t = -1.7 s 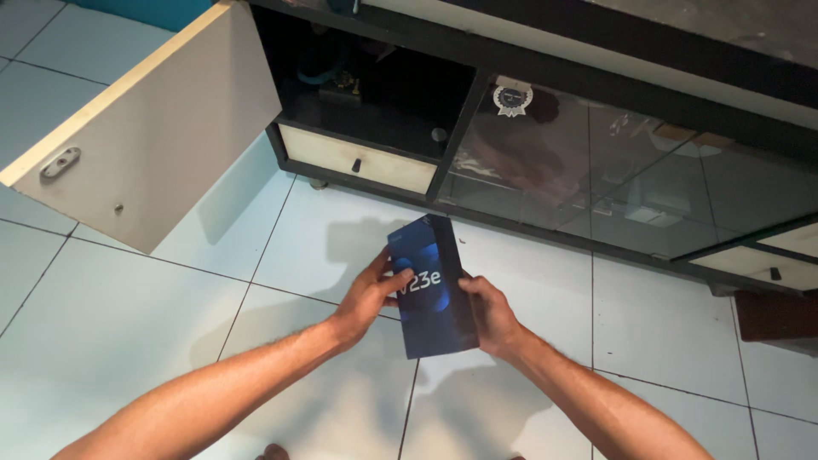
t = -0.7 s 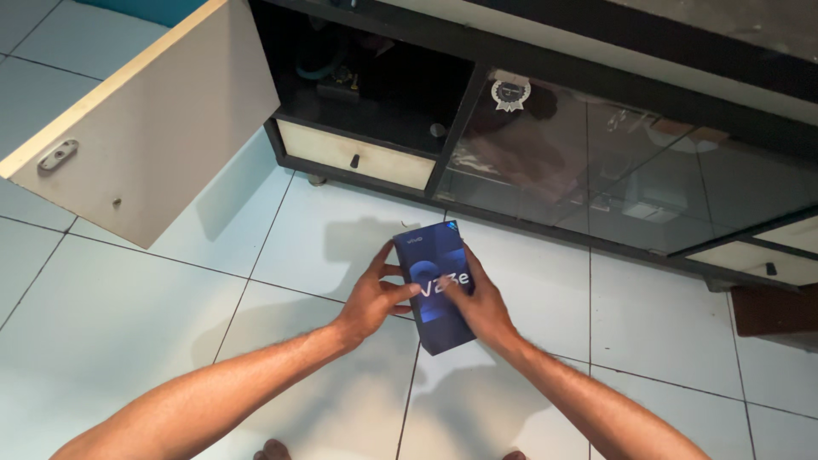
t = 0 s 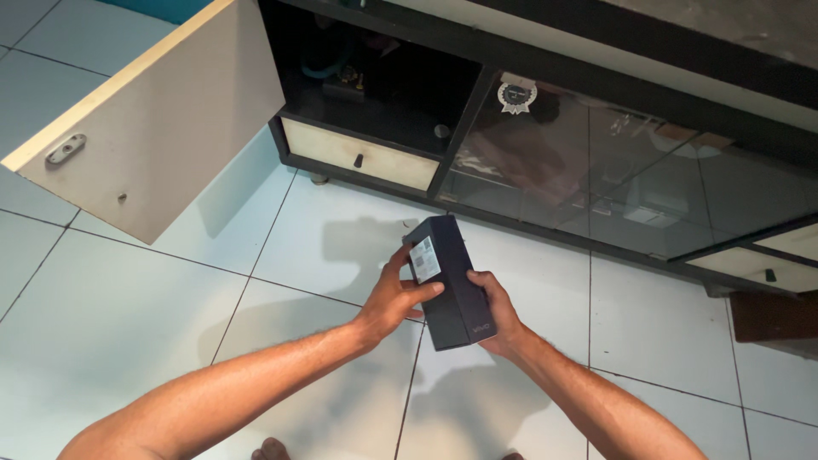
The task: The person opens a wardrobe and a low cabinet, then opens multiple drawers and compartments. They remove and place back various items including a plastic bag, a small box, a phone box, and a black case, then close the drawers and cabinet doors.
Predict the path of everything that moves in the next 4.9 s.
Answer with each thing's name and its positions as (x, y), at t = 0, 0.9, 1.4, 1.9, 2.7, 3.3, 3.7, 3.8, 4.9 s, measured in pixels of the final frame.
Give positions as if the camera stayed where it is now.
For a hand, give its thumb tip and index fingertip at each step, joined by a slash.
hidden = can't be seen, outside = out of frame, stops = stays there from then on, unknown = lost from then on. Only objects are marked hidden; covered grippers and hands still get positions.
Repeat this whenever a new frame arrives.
blue Vivo V23e phone box: (449, 281) (424, 254) (412, 231) (431, 213) (430, 214) (413, 214) (398, 194) (391, 173) (402, 108)
cream cabinet door: (161, 120) (161, 120) (161, 120) (161, 120) (161, 120) (161, 120) (161, 120) (161, 120) (182, 97)
left hand: (440, 287)/(412, 243) (399, 228)/(417, 228) (369, 210)/(408, 206) (415, 231)/(416, 199) (418, 245)/(429, 213) (413, 229)/(405, 214) (382, 184)/(387, 175) (369, 165)/(385, 156) (154, 74)/(101, 4)
right hand: (471, 273)/(442, 282) (435, 261)/(438, 229) (423, 288)/(434, 230) (465, 251)/(461, 213) (455, 259)/(457, 216) (409, 289)/(429, 228) (414, 232)/(439, 196) (403, 217)/(432, 179) (399, 153)/(420, 117)

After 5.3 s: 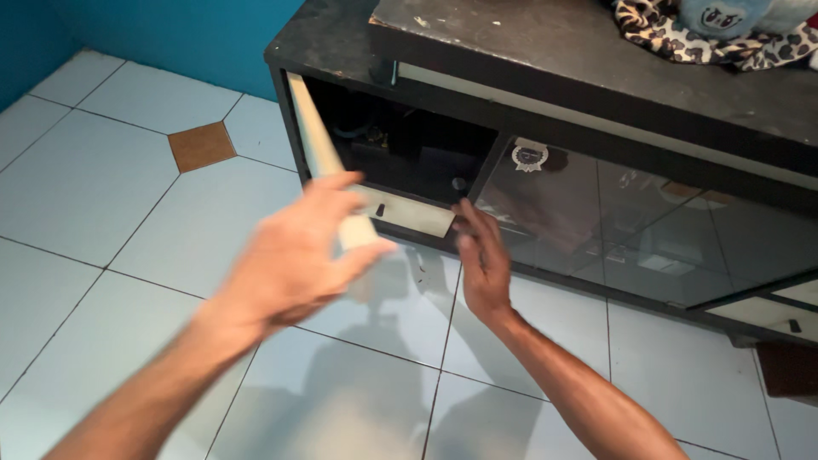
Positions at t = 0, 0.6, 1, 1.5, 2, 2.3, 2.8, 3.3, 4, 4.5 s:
cream cabinet door: (326, 160) (372, 137) (382, 134) stops
small cream drawer with black knob: (394, 210) (394, 210) (394, 210) (386, 199) (379, 201) (372, 218) (358, 253) (357, 260) stops
dark sunglasses: hidden hidden hidden hidden hidden hidden (375, 218) (375, 218) (401, 215) (435, 252)
left hand: (374, 247)/(353, 194) (443, 208)/(444, 141) (433, 199)/(439, 157) (385, 203)/(375, 217) (377, 211)/(370, 222) (367, 242)/(358, 254) (348, 298)/(342, 313) (349, 308)/(340, 324) (356, 212)/(338, 177) (406, 254)/(412, 238)
right hand: (459, 238)/(463, 202) (448, 214)/(475, 165) (450, 214)/(479, 159) (459, 221)/(472, 168) (464, 241)/(464, 209) (440, 252)/(451, 223) (417, 295)/(418, 285) (400, 243)/(396, 226) (424, 225)/(426, 219) (457, 265)/(462, 246)

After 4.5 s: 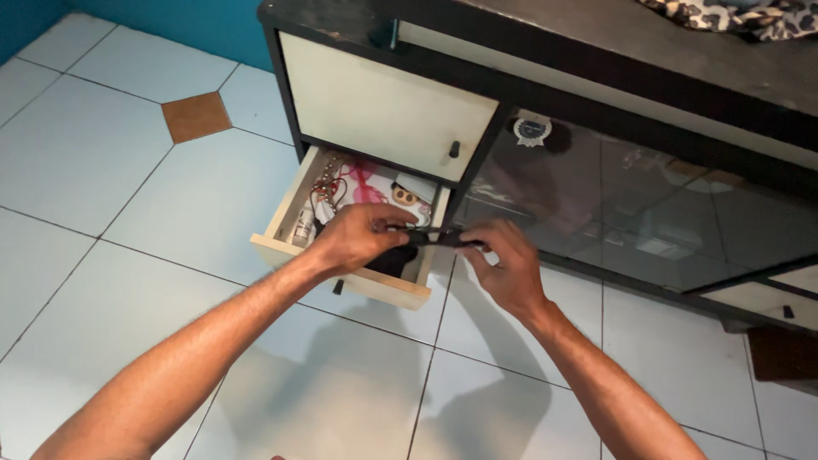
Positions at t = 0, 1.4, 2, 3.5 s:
dark sunglasses: (433, 236) (416, 224) (374, 216) (368, 223)
long black case: (390, 261) (390, 261) (390, 261) (336, 173)
left hand: (403, 238)/(410, 222) (398, 236)/(400, 208) (348, 211)/(355, 199) (335, 177)/(341, 152)
right hand: (457, 251)/(462, 232) (445, 230)/(442, 222) (401, 208)/(405, 197) (398, 202)/(392, 181)

